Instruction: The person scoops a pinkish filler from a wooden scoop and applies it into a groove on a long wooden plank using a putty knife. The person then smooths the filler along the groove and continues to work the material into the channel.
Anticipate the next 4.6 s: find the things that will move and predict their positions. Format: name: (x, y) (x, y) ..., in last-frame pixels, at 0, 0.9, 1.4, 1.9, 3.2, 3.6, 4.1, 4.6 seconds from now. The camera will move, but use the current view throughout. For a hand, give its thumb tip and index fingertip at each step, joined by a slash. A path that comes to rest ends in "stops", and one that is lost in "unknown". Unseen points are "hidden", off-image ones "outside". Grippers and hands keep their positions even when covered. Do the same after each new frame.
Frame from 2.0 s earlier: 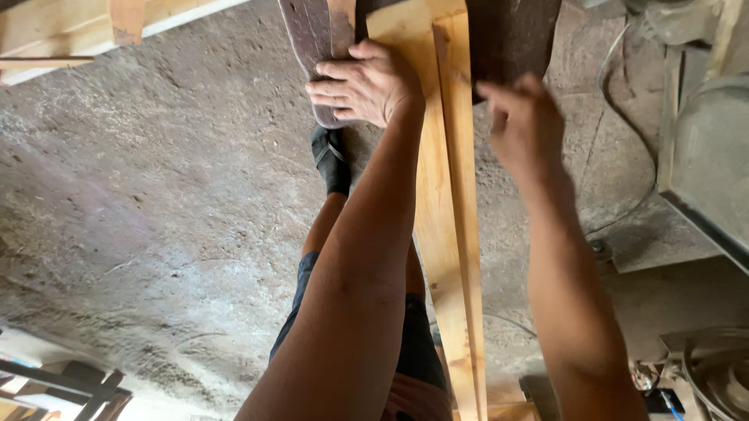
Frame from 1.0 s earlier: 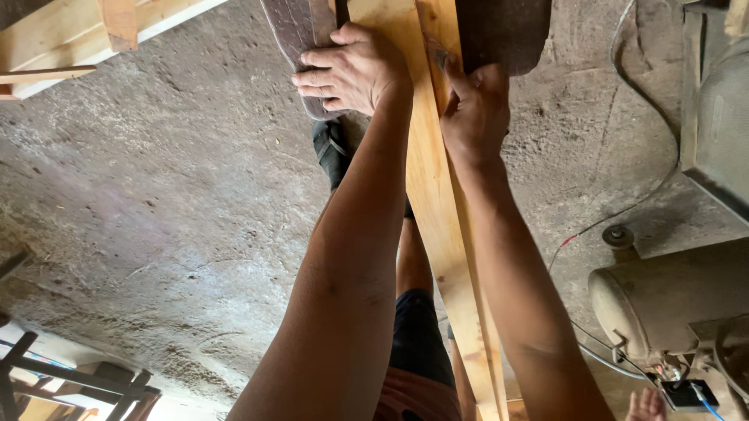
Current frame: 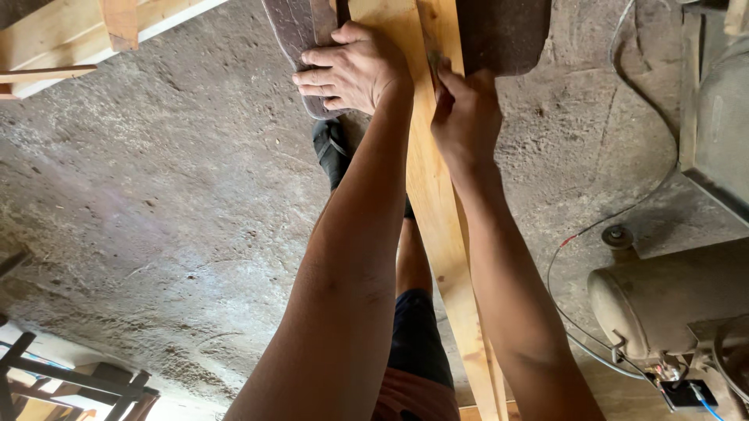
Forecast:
putty knife with dark handle: (441, 67) (455, 62) (453, 66) (452, 6) (504, 64) (502, 216) (451, 268) (457, 270)
left hand: (335, 31)/(296, 57) (332, 29)/(294, 53) (333, 29)/(293, 54) (334, 32)/(294, 55) (338, 32)/(296, 54) (344, 30)/(305, 59) (352, 12)/(314, 51) (431, 27)/(369, 32)
right hand: (444, 85)/(443, 65) (463, 87)/(461, 64) (463, 78)/(459, 56) (487, 20)/(463, 11) (510, 65)/(506, 57) (500, 222)/(503, 209) (451, 271)/(464, 264) (439, 268)/(460, 273)

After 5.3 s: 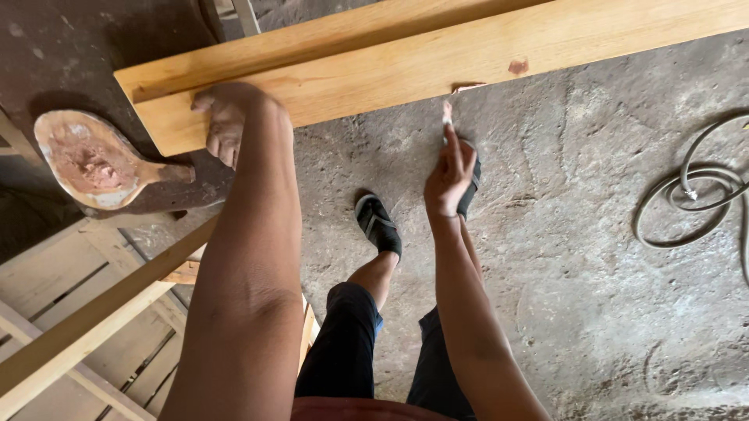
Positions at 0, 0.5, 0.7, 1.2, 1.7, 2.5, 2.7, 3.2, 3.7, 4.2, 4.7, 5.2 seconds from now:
putty knife with dark handle: (448, 126) (476, 150) (485, 106) (472, 108) (501, 87) (490, 105) (505, 126) (454, 118) (418, 132) (230, 93) (188, 122) (191, 120)
left hand: (192, 105)/(225, 152) (193, 101)/(221, 156) (193, 102)/(222, 157) (188, 107)/(222, 160) (189, 104)/(224, 160) (187, 114)/(222, 164) (184, 113)/(220, 163) (187, 109)/(223, 159) (195, 128)/(223, 173) (202, 146)/(229, 184) (215, 145)/(230, 179) (215, 142)/(229, 177)
right hand: (452, 145)/(450, 128) (468, 159)/(478, 149) (485, 115)/(475, 121) (472, 116)/(463, 129) (502, 87)/(493, 105) (486, 120)/(497, 103) (506, 143)/(509, 127) (468, 133)/(462, 120) (430, 144)/(423, 132) (249, 87)/(230, 89) (199, 114)/(187, 116) (207, 111)/(192, 114)

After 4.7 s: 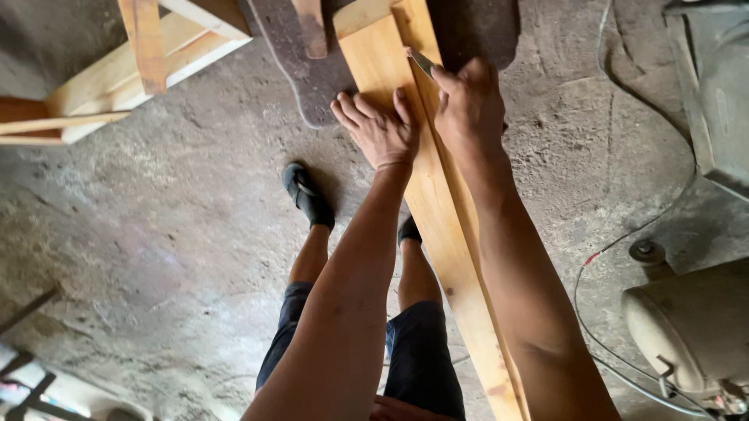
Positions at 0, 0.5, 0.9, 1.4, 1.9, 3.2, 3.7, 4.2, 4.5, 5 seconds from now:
putty knife with dark handle: (429, 69) (430, 68) (426, 63) (419, 67) (432, 70) (411, 37) (466, 75) (435, 27) (432, 83) (444, 96)
right hand: (442, 86)/(437, 69) (443, 92)/(437, 71) (442, 87)/(435, 69) (433, 95)/(427, 68) (438, 77)/(440, 60) (414, 44)/(418, 32) (470, 84)/(465, 62) (465, 21)/(459, 25) (445, 99)/(440, 92) (447, 104)/(446, 93)

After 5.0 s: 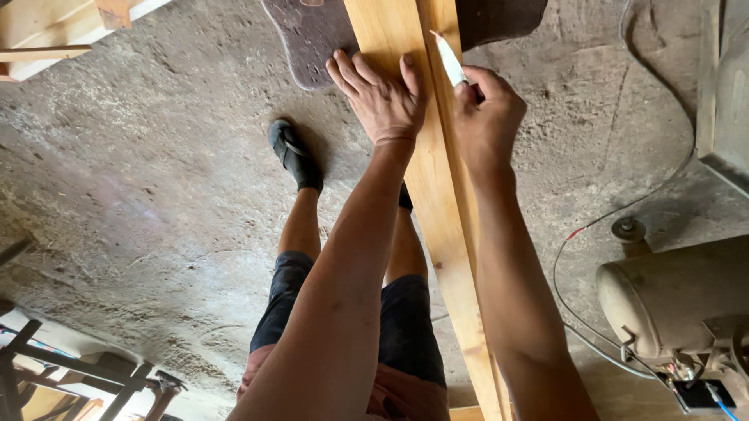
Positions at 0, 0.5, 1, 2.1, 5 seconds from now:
putty knife with dark handle: (458, 76) (462, 37) (447, 90) (432, 12) hidden
right hand: (459, 85)/(460, 72) (483, 59)/(474, 41) (455, 114)/(453, 100) (433, 26)/(433, 2) unknown

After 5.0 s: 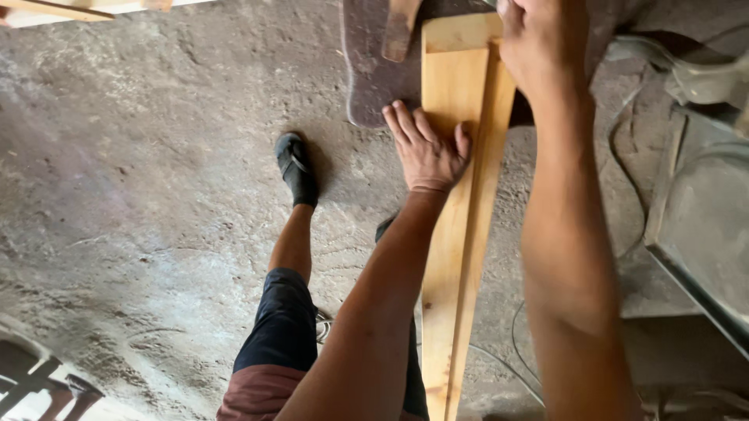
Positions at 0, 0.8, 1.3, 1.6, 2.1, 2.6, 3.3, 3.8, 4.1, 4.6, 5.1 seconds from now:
putty knife with dark handle: hidden (489, 176) (489, 171) (503, 170) (504, 182) (488, 172) (486, 142) (504, 117) (487, 156) (508, 98) (484, 109)

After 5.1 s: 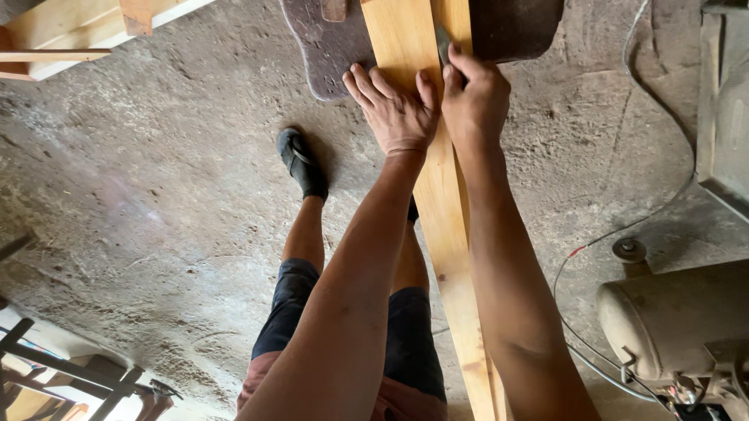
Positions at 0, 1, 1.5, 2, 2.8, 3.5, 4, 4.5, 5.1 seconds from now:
putty knife with dark handle: (445, 50) (449, 81) outside (478, 10) (468, 36) (487, 68) (499, 89) (475, 103) (485, 114)
left hand: (424, 75)/(371, 70) (420, 75)/(368, 69) (418, 77)/(367, 70) (415, 76)/(365, 69) (420, 85)/(370, 72) (417, 53)/(335, 12) (414, 48)/(342, 28) (401, 39)/(342, 28) (406, 48)/(354, 33)
right hand: (449, 65)/(453, 49) (454, 97)/(457, 81) (509, 5)/outside unknown

